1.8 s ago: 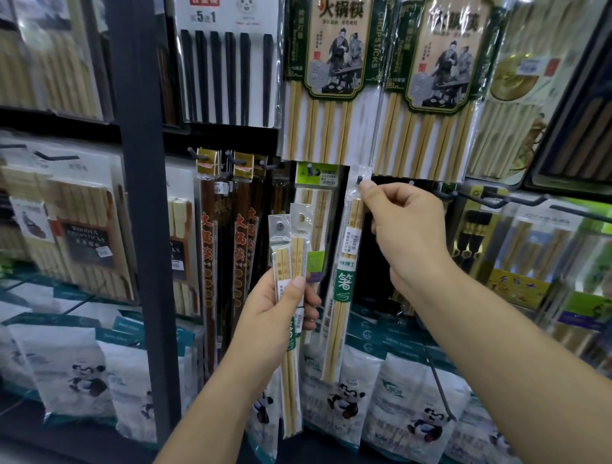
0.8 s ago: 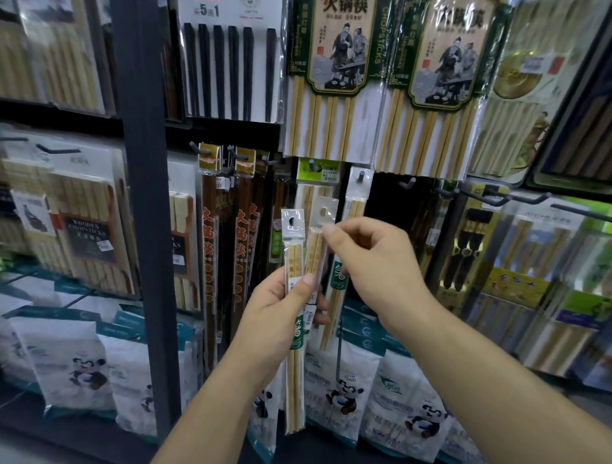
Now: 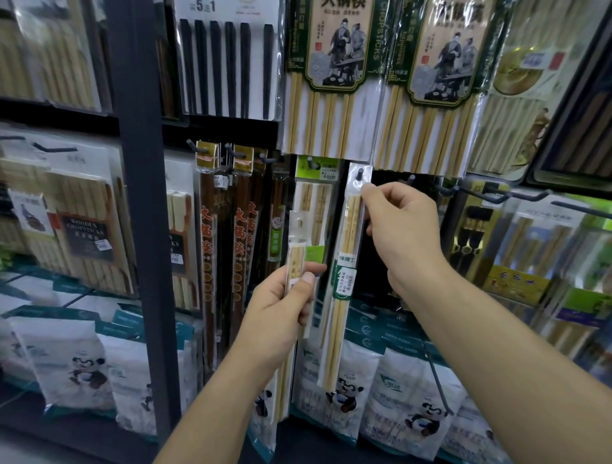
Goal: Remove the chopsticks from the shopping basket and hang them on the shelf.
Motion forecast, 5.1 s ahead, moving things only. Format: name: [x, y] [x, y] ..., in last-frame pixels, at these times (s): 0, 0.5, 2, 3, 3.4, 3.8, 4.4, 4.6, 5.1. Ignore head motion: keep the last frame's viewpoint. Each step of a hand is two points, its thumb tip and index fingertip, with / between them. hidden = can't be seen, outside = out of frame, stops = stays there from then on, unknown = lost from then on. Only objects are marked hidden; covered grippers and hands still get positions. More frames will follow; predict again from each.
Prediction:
chopstick pack with white header and dark green label: [344, 279] [336, 257] hidden hidden hidden hidden hidden hidden hidden
chopstick pack with white header and dark green label: [291, 316] [295, 317] [336, 275] [342, 261] [341, 258] [345, 252] hidden hidden hidden
left hand: [308, 275]/[327, 268] [302, 277]/[310, 277] [333, 281]/[335, 258] [345, 201]/[346, 196] [346, 207]/[351, 202] [326, 289]/[320, 274] outside outside outside
right hand: [368, 184]/[365, 210] [368, 199]/[364, 217] [369, 175]/[367, 208] [361, 207]/[368, 190] [358, 213]/[365, 196] [353, 320]/[360, 286] outside outside outside

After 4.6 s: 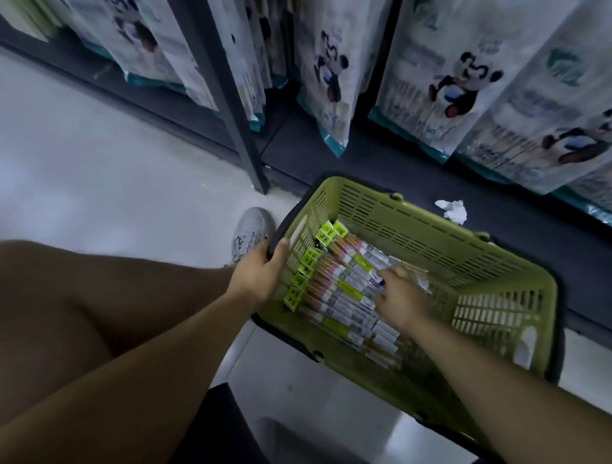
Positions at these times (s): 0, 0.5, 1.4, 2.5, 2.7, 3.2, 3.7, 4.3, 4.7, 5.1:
bunch of chopstick packs with lime tags: [361, 266] [363, 273] [347, 236] [294, 252] [295, 253] [297, 255] [305, 256] [286, 243] [281, 250] [281, 247]
left hand: [288, 234]/[282, 244] [294, 232]/[289, 244] [323, 233]/[314, 226] [304, 221]/[297, 227] [303, 220]/[296, 227] [306, 222]/[299, 229] [321, 204]/[324, 220] [295, 203]/[290, 213] [300, 227]/[294, 226] [301, 224]/[294, 222]
right hand: [374, 289]/[381, 270] [361, 286]/[373, 271] [336, 256]/[335, 249] [353, 296]/[364, 280] [353, 296]/[365, 283] [369, 267]/[372, 274] [310, 255]/[309, 237] [347, 264]/[348, 262] [346, 309]/[356, 292] [346, 310]/[355, 297]

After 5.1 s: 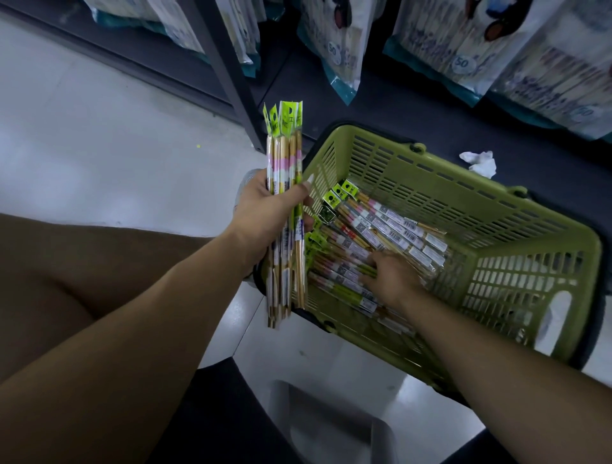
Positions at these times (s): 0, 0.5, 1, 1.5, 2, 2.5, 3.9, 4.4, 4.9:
bunch of chopstick packs with lime tags: [285, 212] [287, 214] [287, 215] [346, 210] [404, 125] hidden hidden hidden hidden
left hand: [307, 184]/[298, 182] [307, 186]/[299, 181] [308, 185]/[300, 183] [380, 169]/[363, 162] [476, 24]/[447, 30] unknown
right hand: [358, 276]/[367, 263] [358, 283]/[366, 261] [366, 272]/[373, 256] [356, 201]/[352, 193] [419, 124]/[437, 131] unknown

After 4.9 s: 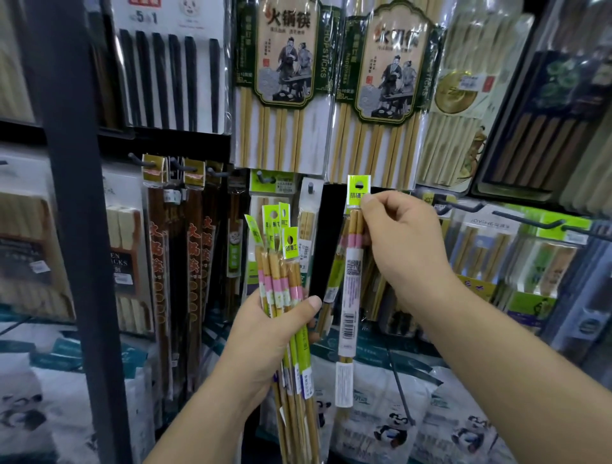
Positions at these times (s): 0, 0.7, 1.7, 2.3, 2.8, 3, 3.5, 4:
bunch of chopstick packs with lime tags: [290, 335] [291, 338] [288, 341] [293, 342] [288, 346] [286, 344] [288, 345] [299, 347]
chopstick pack with lime tag: [351, 292] [348, 298] [333, 292] hidden hidden hidden hidden hidden
chopstick pack with lime tag: hidden hidden [351, 293] [336, 290] [336, 290] [336, 290] hidden hidden
chopstick pack with lime tag: hidden hidden hidden [309, 322] [339, 301] [349, 307] [342, 296] [350, 226]
left hand: [318, 302]/[304, 299] [321, 305]/[305, 302] [312, 307]/[313, 302] [314, 309]/[310, 302] [321, 309]/[312, 304] [313, 312]/[314, 299] [313, 325]/[320, 291] [341, 329]/[331, 308]
right hand: [368, 194]/[357, 221] [365, 207]/[359, 235] [369, 195]/[355, 220] [366, 215]/[368, 237] [350, 223]/[341, 243] [359, 209]/[348, 237] [355, 222]/[348, 250] [316, 245]/[315, 252]

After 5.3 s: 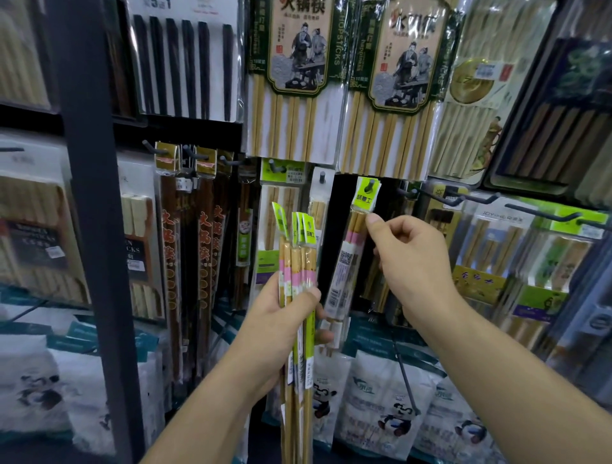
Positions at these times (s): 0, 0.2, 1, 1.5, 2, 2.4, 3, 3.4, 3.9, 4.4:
bunch of chopstick packs with lime tags: [298, 335] [305, 336] [300, 329] [301, 333] [293, 332] [290, 326] [296, 330] [291, 330] [290, 328] [295, 332]
chopstick pack with lime tag: [310, 335] [318, 336] [354, 296] [349, 270] hidden hidden hidden hidden hidden hidden
chopstick pack with lime tag: hidden hidden [312, 325] [323, 318] [348, 289] [352, 297] [350, 279] [350, 279] hidden hidden
chopstick pack with lime tag: hidden hidden hidden hidden hidden hidden [304, 315] [333, 287] [356, 304] [348, 283]
left hand: [316, 288]/[320, 282] [326, 289]/[328, 283] [314, 290]/[324, 286] [325, 294]/[328, 288] [314, 288]/[320, 280] [313, 288]/[323, 273] [313, 286]/[316, 282] [312, 287]/[319, 285] [313, 287]/[322, 283] [312, 273]/[314, 287]
right hand: [373, 212]/[373, 242] [344, 236]/[342, 250] [376, 196]/[368, 221] [354, 223]/[358, 251] [366, 211]/[357, 233] [371, 199]/[364, 226] [347, 234]/[350, 256] [356, 221]/[349, 246] [377, 189]/[374, 228] [377, 202]/[373, 239]

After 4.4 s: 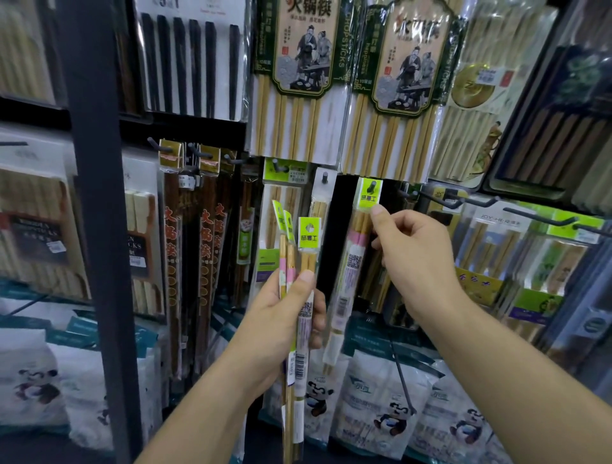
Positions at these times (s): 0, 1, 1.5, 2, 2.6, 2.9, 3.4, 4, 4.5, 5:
chopstick pack with lime tag: [303, 335] [349, 282] [358, 288] [351, 258] hidden hidden hidden hidden hidden hidden
chopstick pack with lime tag: hidden hidden hidden [317, 320] [349, 288] [348, 288] [348, 272] hidden hidden hidden
chopstick pack with lime tag: hidden hidden hidden [288, 325] [288, 322] [287, 327] [317, 320] [345, 291] [351, 273] [354, 268]
left hand: [313, 272]/[315, 286] [312, 274]/[322, 291] [303, 275]/[303, 286] [319, 280]/[324, 282] [305, 267]/[318, 288] [292, 268]/[307, 291] [332, 277]/[337, 286] [344, 299]/[345, 278] [339, 285]/[337, 262] [356, 228]/[346, 220]
right hand: [378, 203]/[374, 239] [382, 184]/[374, 216] [382, 187]/[382, 224] [340, 233]/[338, 253] [380, 191]/[372, 221] [377, 197]/[369, 227] [356, 225]/[346, 246] [380, 195]/[372, 219] [379, 225]/[374, 246] [368, 244]/[364, 223]

